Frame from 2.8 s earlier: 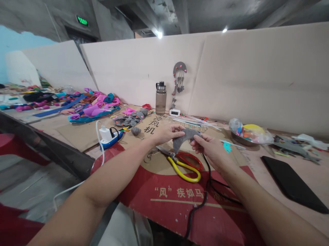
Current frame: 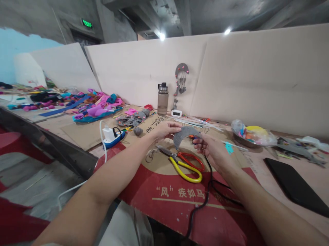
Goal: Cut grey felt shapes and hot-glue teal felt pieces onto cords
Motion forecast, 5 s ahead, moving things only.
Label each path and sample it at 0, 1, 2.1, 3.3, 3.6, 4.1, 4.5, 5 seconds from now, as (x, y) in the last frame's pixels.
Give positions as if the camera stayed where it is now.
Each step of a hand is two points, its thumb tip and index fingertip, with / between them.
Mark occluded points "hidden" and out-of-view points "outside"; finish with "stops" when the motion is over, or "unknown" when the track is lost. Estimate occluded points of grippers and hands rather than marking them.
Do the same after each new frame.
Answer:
grey felt crescent: (185, 132) (189, 129) (188, 130) (186, 129) (186, 129) (186, 129) (179, 128) (169, 131)
left hand: (183, 130)/(183, 129) (185, 129)/(189, 125) unknown
right hand: (199, 134)/(196, 137) (188, 145)/(183, 141) (202, 131)/(203, 138) (205, 131)/(201, 136) (205, 131)/(199, 136) (203, 133)/(196, 137) (198, 136)/(194, 140) (184, 167)/(181, 157)

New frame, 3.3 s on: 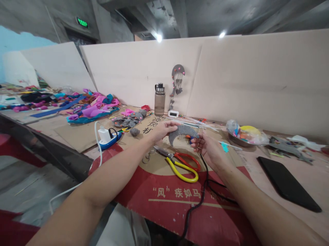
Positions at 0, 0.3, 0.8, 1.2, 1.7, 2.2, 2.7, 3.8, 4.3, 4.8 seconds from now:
grey felt crescent: (182, 130) (182, 129) (182, 129) (176, 128) (166, 131) stops
scissors with red and yellow handles: (178, 163) (178, 163) (178, 163) (178, 163) (175, 161) (182, 159) (183, 160) (183, 148) (209, 148) (194, 152)
left hand: (179, 128)/(180, 126) (180, 128)/(179, 124) (179, 130)/(179, 123) (175, 127)/(174, 122) (163, 129)/(163, 126) (161, 130)/(161, 128) (160, 128)/(163, 127) (158, 123)/(160, 121) (162, 122)/(162, 123) (162, 121)/(160, 124)
right hand: (201, 131)/(197, 136) (201, 131)/(195, 136) (199, 133)/(193, 137) (194, 136)/(191, 140) (181, 167)/(178, 157) (190, 166)/(185, 154) (192, 168)/(187, 160) (190, 158)/(183, 149) (211, 151)/(216, 152) (193, 143)/(194, 145)

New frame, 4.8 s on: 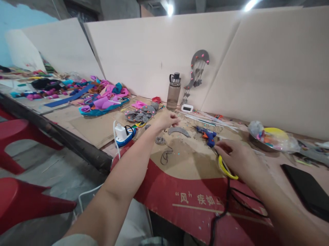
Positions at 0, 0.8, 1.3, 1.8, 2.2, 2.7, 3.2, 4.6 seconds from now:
scissors with red and yellow handles: (223, 163) (238, 169) stops
thin grey cord: (166, 156) (186, 134) (196, 127) (196, 119) (204, 132) (197, 126) (194, 131) (209, 130)
left hand: (181, 120)/(179, 123) (191, 119)/(191, 131) (185, 120)/(180, 126) unknown
right hand: (216, 148)/(215, 149) (191, 133)/(191, 135) (216, 126)/(215, 128) (221, 123)/(218, 126) (208, 128)/(205, 132) (204, 132)/(200, 134) (201, 132)/(198, 132) (226, 123)/(226, 128)

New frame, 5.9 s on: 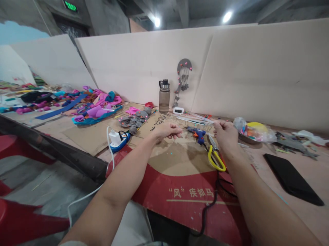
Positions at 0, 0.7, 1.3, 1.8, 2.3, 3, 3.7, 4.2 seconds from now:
thin grey cord: (197, 127) (197, 127) (194, 125) (183, 133) (186, 135) (185, 135) (188, 135) (185, 135)
left hand: (183, 131)/(181, 135) (182, 133)/(178, 136) (178, 126)/(175, 130) (184, 131)/(179, 134) (185, 134)/(181, 137) (189, 127)/(185, 130) (193, 126)/(188, 130) (192, 128)/(186, 131)
right hand: (214, 122)/(213, 125) (214, 122)/(212, 126) (211, 125)/(211, 128) (192, 129)/(192, 123) (188, 132)/(187, 134) (189, 130)/(188, 133) (193, 127)/(192, 129) (189, 129)/(189, 125)

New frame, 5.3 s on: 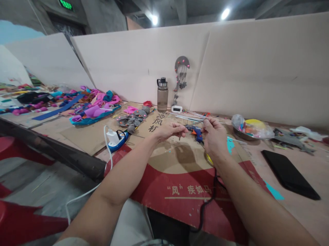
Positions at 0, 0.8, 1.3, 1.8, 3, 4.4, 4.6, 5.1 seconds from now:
scissors with red and yellow handles: (209, 159) (209, 159) (209, 159) (209, 159) (209, 144) (202, 143) (197, 152) (190, 158)
thin grey cord: (191, 128) (186, 121) (171, 125) (166, 130) (175, 125) (175, 125) (172, 120) (173, 121)
left hand: (188, 128)/(187, 133) (173, 113)/(172, 120) (175, 114)/(175, 113) (173, 114)/(171, 113) (177, 117)/(174, 114) (176, 115)/(173, 111) (170, 111)/(168, 107) (170, 111)/(168, 107)
right hand: (204, 120)/(205, 121) (199, 123)/(201, 126) (189, 129)/(192, 130) (195, 129)/(196, 127) (202, 152)/(201, 143) (193, 142)/(191, 136) (192, 147)/(187, 147) (187, 149)/(179, 151)

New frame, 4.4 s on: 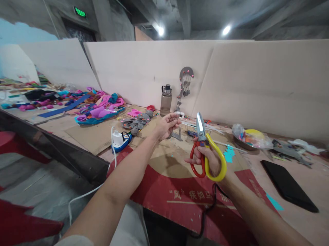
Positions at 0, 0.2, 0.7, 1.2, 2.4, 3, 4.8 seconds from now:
scissors with red and yellow handles: (205, 149) (200, 157) (193, 163) (190, 160) (195, 155) (202, 156) (238, 177)
left hand: (180, 121)/(178, 117) (175, 117)/(173, 113) (175, 116)/(173, 113) (176, 117)/(174, 113) (183, 121)/(180, 116) (190, 129)/(188, 123) (178, 126)/(177, 124)
right hand: (197, 147)/(195, 141) (195, 152)/(190, 152) (191, 154)/(183, 155) (188, 154)/(180, 153) (195, 149)/(190, 148) (202, 146)/(197, 149) unknown

